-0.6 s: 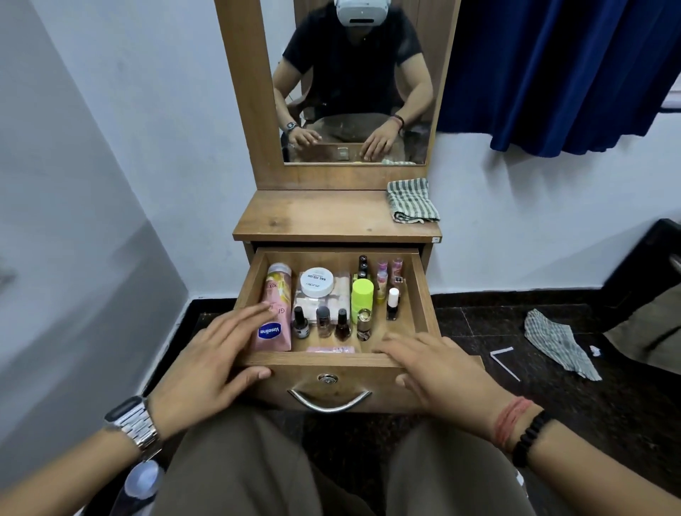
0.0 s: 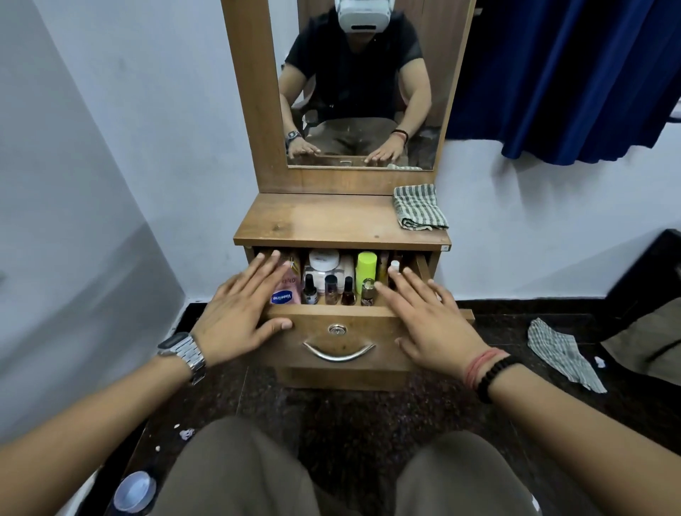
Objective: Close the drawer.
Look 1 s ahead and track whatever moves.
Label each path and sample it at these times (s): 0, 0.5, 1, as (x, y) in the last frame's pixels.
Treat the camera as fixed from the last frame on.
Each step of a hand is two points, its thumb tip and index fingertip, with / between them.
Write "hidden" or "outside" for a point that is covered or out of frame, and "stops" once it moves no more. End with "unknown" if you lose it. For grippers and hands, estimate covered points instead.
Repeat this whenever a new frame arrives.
wooden drawer with metal handle: (338, 332) (340, 284) (341, 269)
left hand: (292, 318)/(285, 258) (302, 269)/(297, 229) (301, 253)/(296, 231)
right hand: (397, 332)/(377, 279) (396, 273)/(380, 230) (395, 241)/(380, 229)

